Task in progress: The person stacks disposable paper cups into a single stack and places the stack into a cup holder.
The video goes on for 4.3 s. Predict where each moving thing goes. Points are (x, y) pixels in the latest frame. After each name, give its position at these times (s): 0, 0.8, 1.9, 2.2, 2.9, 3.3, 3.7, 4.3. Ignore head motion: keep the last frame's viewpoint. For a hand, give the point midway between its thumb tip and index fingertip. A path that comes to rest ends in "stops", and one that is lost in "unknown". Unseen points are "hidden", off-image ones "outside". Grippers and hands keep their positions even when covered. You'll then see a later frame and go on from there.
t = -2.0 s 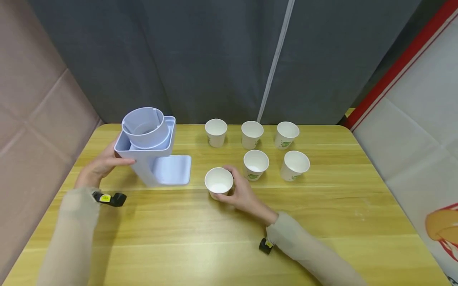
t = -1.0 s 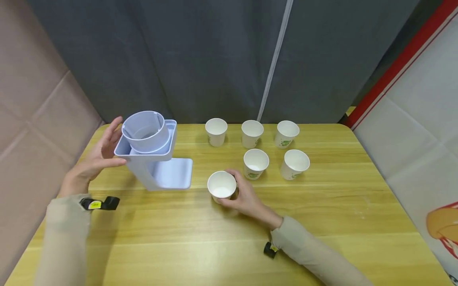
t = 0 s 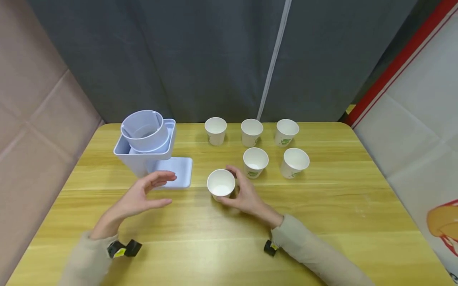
white paper cup: (255, 162) (255, 162) (255, 162) (255, 161) (254, 160) (255, 159) (253, 156) (236, 161)
left hand: (170, 190) (198, 186) (217, 188) (219, 188) unknown
right hand: (222, 184) (250, 173) (255, 155) (255, 156) (255, 157) (255, 157) (253, 153) (235, 159)

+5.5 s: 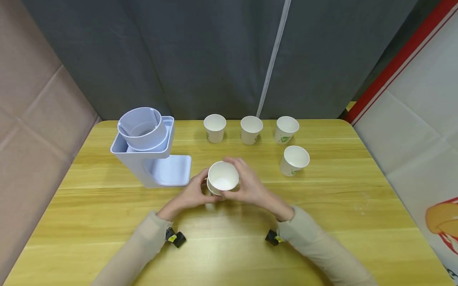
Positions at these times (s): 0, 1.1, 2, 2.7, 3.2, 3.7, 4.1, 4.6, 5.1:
right hand: (221, 177) (219, 183) (223, 181) (245, 175) (269, 177) (297, 170) (308, 159) (302, 156) (297, 156)

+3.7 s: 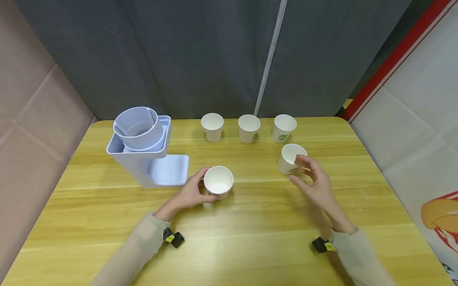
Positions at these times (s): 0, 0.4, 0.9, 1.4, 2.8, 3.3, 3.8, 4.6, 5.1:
white paper cup: (292, 158) (292, 158) (292, 158) (292, 157) (287, 154) (272, 155) (258, 153) (231, 158) (220, 168)
right hand: (295, 169) (306, 157) (300, 154) (294, 154) (289, 152) (273, 153) (258, 152) (229, 156) (218, 168)

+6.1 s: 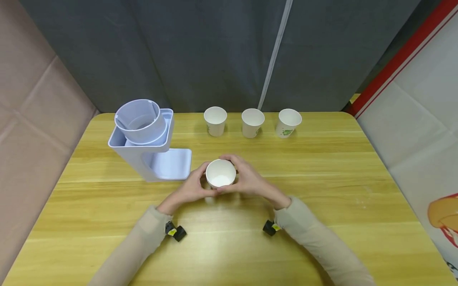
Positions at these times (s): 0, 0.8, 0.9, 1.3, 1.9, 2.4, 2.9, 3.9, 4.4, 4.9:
right hand: (218, 175) (223, 170) (226, 167) (245, 159) (273, 146) (290, 135) (298, 125) (296, 115) (293, 117) (293, 117)

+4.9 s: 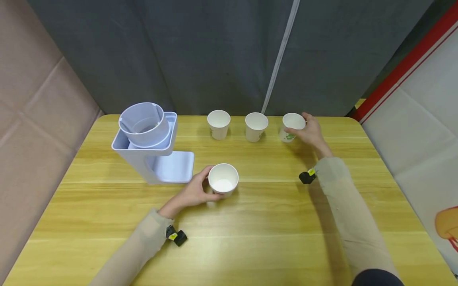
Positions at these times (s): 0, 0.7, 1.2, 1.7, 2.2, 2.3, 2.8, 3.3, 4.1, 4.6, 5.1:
white paper cup: (292, 126) (293, 128) (293, 130) (293, 135) (288, 140) (287, 143) (280, 148) (267, 151) (238, 158) (227, 164) (223, 171)
right hand: (297, 121) (296, 124) (297, 127) (296, 132) (291, 138) (290, 140) (282, 147) (269, 150) (239, 159) (226, 165) (223, 171)

